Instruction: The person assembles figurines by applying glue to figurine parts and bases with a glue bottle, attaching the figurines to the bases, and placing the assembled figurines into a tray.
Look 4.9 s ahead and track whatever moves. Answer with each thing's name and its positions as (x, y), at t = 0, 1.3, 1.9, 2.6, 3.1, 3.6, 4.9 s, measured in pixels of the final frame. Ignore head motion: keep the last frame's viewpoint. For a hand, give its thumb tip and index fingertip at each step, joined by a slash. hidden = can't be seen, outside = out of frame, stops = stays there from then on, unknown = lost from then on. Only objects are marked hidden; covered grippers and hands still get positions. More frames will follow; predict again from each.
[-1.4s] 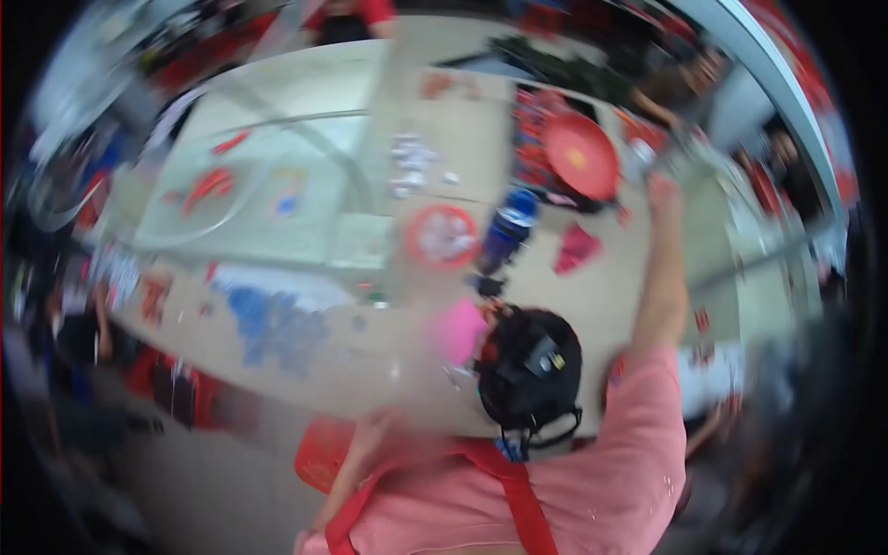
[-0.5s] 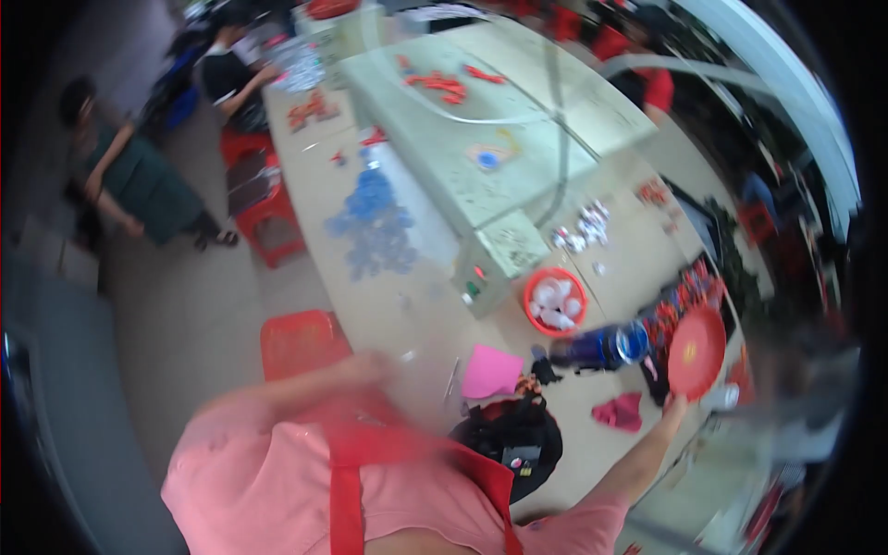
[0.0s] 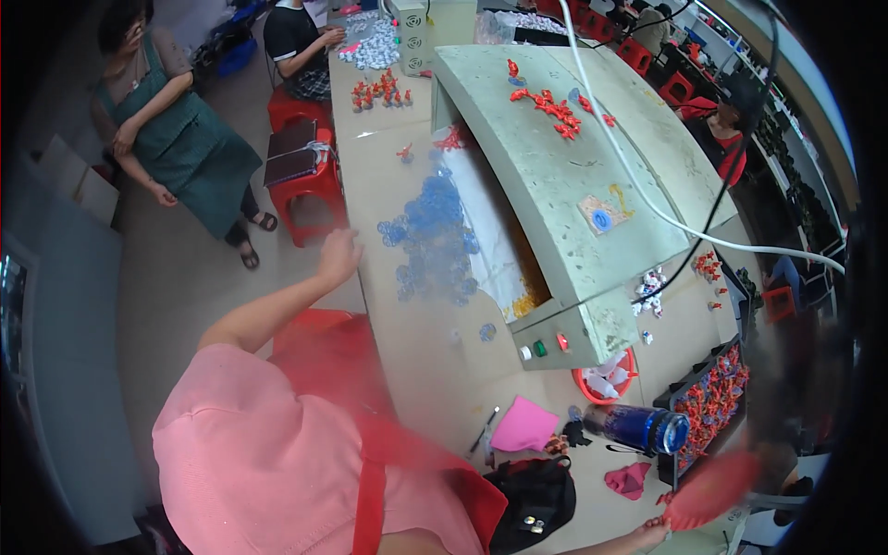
red scalloped tray: (713, 490) (371, 196) (373, 161) stops
red figurine on blue base: (405, 153) (411, 103) (388, 143) stops
glue bottle with purple nozzle: hidden (440, 323) (440, 323) (456, 340) (458, 353) (457, 359) (450, 378)
blue and gold base: hidden hidden (463, 300) (463, 300) (464, 317) (444, 336) (445, 337)
left hand: (359, 248)/(353, 235) (411, 112)/(415, 107) (392, 145)/(395, 130) (434, 289)/(445, 280) (454, 313)/(465, 311) (450, 321)/(461, 316) (499, 212)/(514, 211)
right hand: (660, 500)/(663, 502) (404, 220)/(412, 224) (365, 255)/(377, 254) (444, 341)/(468, 346) (453, 351)/(465, 354) (453, 358)/(467, 361) (443, 375)/(458, 379)

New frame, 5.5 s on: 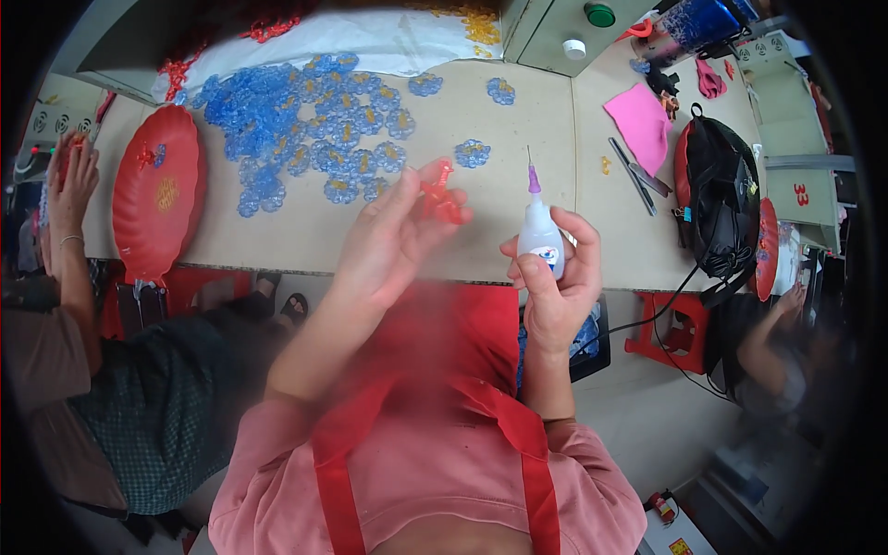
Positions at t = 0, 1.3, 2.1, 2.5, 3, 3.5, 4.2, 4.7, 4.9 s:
glue bottle with purple nozzle: (540, 243) (494, 298) (509, 294) (522, 296) (544, 191) (522, 176) (534, 261) (534, 276) (531, 283)
blue and gold base: (472, 154) (472, 154) (472, 154) (472, 154) (472, 154) (492, 165) (491, 274) (487, 276) (482, 277)
red horse figurine: (441, 196) hidden (430, 202) (435, 201) (405, 188) (399, 194) (457, 231) (456, 236) (451, 238)
right hand: (523, 254)/(537, 219) (481, 308)/(498, 273) (487, 303)/(508, 268) (491, 300)/(513, 264) (505, 201)/(519, 181) (501, 170)/(509, 157) (496, 275)/(505, 268) (494, 271)/(500, 266) (493, 273)/(497, 267)

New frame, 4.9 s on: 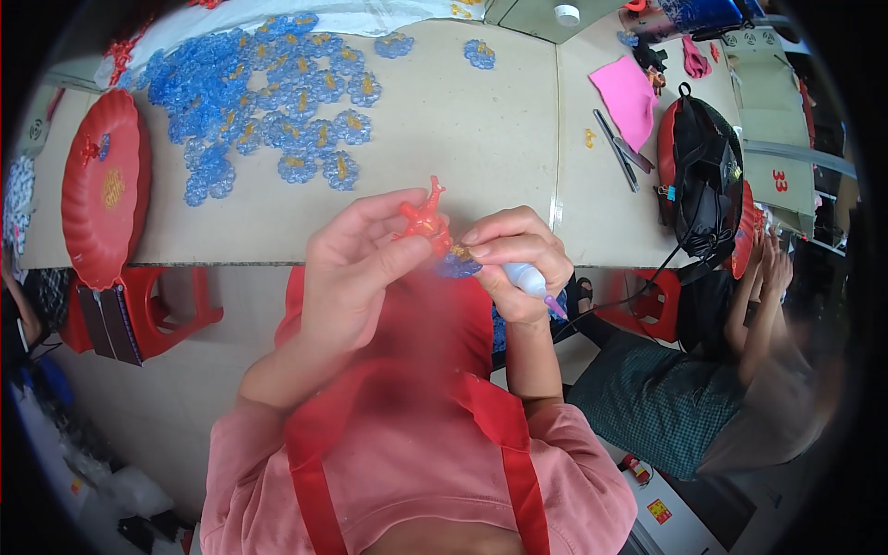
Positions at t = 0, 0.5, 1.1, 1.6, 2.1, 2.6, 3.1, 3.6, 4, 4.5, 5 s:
glue bottle with purple nozzle: (524, 279) (525, 299) (513, 301) (520, 283) (526, 270) (521, 292) (512, 290) (509, 285) (503, 276) (493, 284) (477, 274)
blue and gold base: (459, 262) (456, 272) (447, 270) (459, 269) (461, 269) (455, 273) (458, 272) (450, 268) (443, 257) (435, 261) (432, 249)
red horse figurine: (426, 221) (430, 231) (426, 227) (433, 226) (432, 235) (432, 236) (436, 224) (432, 223) (426, 216) (417, 218) (411, 207)
left hand: (416, 245)/(419, 195) (421, 253)/(428, 209) (418, 247)/(426, 197) (419, 245)/(432, 201) (421, 259)/(425, 213) (422, 257)/(429, 217) (425, 245)/(435, 207) (430, 244)/(434, 207) (419, 239)/(419, 206) (410, 244)/(411, 210) (407, 231)/(417, 193)
right hand: (471, 258)/(478, 253) (473, 266)/(481, 262) (469, 261)/(473, 254) (449, 272)/(470, 253) (456, 276)/(475, 258) (449, 272)/(474, 262) (445, 267)/(468, 256) (453, 262)/(462, 252) (450, 254)/(459, 244) (441, 261)/(454, 249) (437, 251)/(449, 235)

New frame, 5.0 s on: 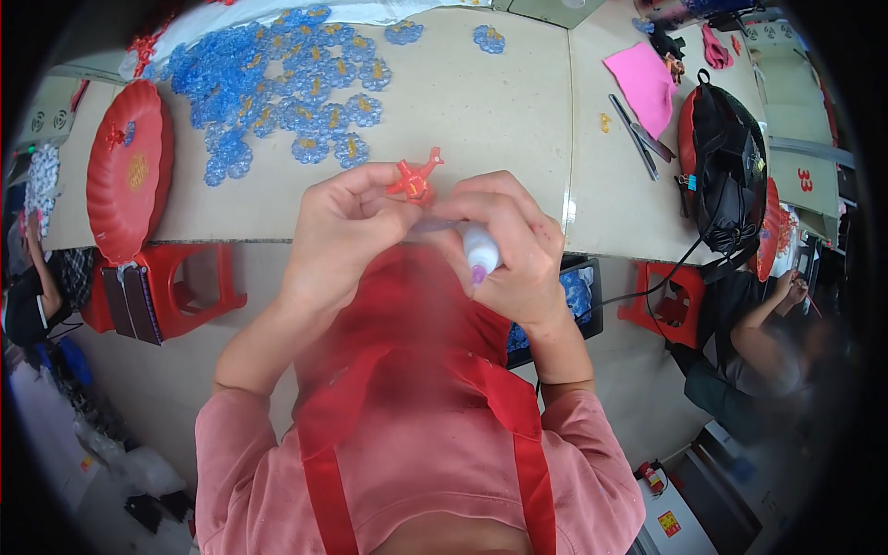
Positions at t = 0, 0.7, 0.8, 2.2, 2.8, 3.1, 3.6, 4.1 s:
glue bottle with purple nozzle: (480, 251) (480, 296) (478, 300) (476, 297) (483, 295) (480, 277) (476, 219) (474, 221)
blue and gold base: (434, 225) (419, 264) (417, 267) (423, 268) (435, 260) (437, 244) (89, 181) (112, 159)
red horse figurine: (415, 183) (398, 223) (396, 225) (399, 229) (407, 222) (407, 204) (73, 192) (99, 167)
left hand: (411, 207)/(422, 171) (395, 249)/(402, 206) (395, 253)/(403, 211) (400, 260)/(410, 217) (405, 256)/(412, 213) (406, 239)/(415, 195) (100, 169)/(97, 168) (119, 156)/(105, 159)
right hand: (441, 228)/(450, 210) (430, 262)/(445, 248) (429, 266)/(440, 253) (427, 265)/(443, 253) (433, 258)/(447, 247) (429, 245)/(458, 228) (432, 196)/(463, 149) (435, 195)/(446, 169)

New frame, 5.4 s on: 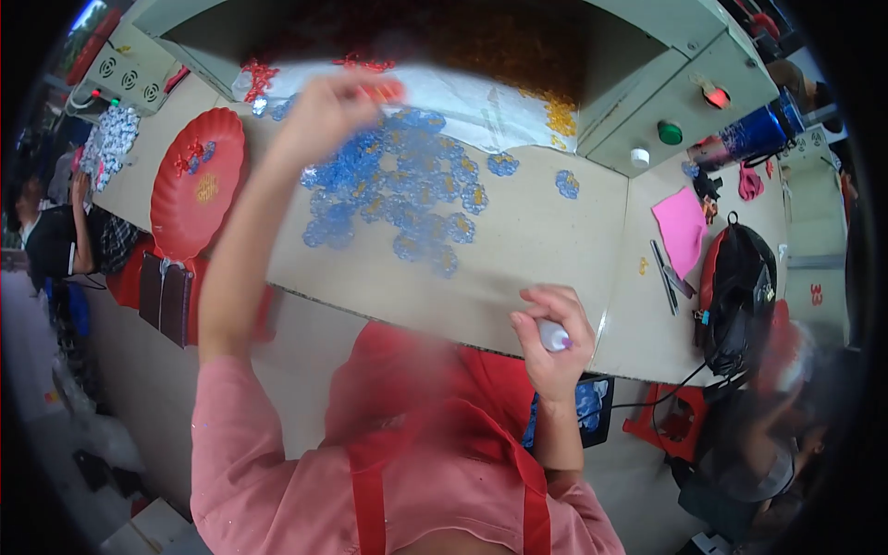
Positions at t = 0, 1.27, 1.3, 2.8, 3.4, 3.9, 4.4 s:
glue bottle with purple nozzle: (552, 336) (539, 402) (539, 402) (544, 399) (568, 283) (571, 171) (585, 270)
red horse figurine: (380, 92) (489, 280) (489, 281) (489, 285) (464, 262) (451, 264) (469, 266)
blue and gold base: (566, 183) (566, 183) (566, 183) (566, 183) (566, 183) (564, 180) (552, 256)
left hand: (372, 110)/(387, 90) (471, 288)/(487, 266) (471, 290)/(487, 267) (468, 287)/(491, 281) (445, 261)/(465, 256) (430, 263)/(451, 258) (451, 266)/(470, 260)
right hand: (515, 315)/(533, 294) (521, 390)/(548, 370) (520, 390)/(546, 370) (527, 385)/(553, 367) (562, 282)/(570, 271) (561, 186)/(573, 166) (569, 263)/(569, 242)

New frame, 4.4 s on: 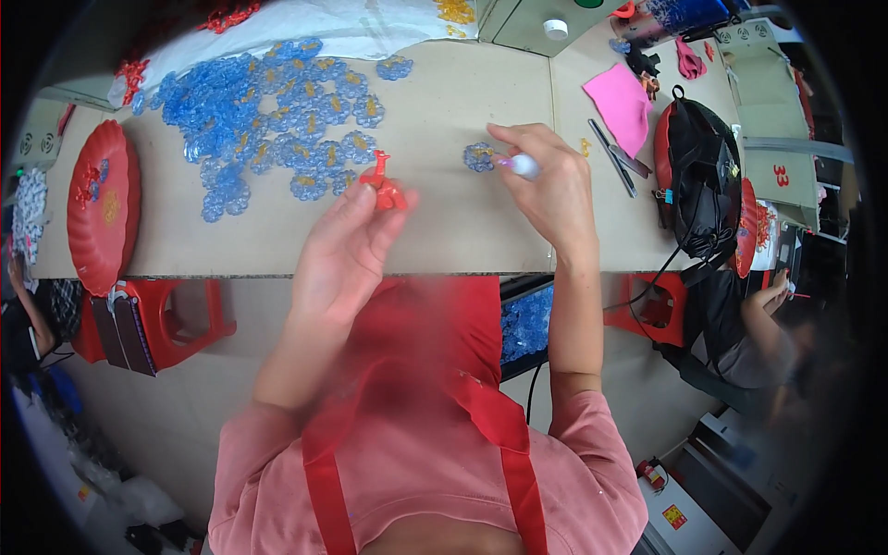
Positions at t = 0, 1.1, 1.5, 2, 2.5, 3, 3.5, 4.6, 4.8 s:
glue bottle with purple nozzle: (523, 166) (519, 257) (518, 260) (516, 256) (518, 274) (518, 298) (506, 302) (500, 277) (498, 270)
red horse figurine: (383, 187) (426, 214) (431, 218) (436, 223) (437, 229) (437, 242) (437, 243) (430, 217) (430, 216)
blue and gold base: (480, 157) (463, 259) (462, 259) (465, 257) (462, 264) (458, 275) (450, 280) (444, 265) (449, 259)
left hand: (362, 191)/(384, 180) (407, 227)/(419, 199) (412, 230)/(422, 203) (415, 233)/(425, 206) (422, 243)/(427, 213) (425, 258)/(424, 227) (427, 259)/(429, 231) (421, 233)/(427, 215) (418, 235)/(426, 211)
right hand: (503, 162)/(498, 138) (471, 269)/(477, 249) (467, 266)/(476, 247) (465, 266)/(475, 242) (466, 268)/(478, 249) (465, 272)/(479, 263) (460, 274)/(467, 266) (456, 256)/(452, 247) (458, 253)/(464, 242)

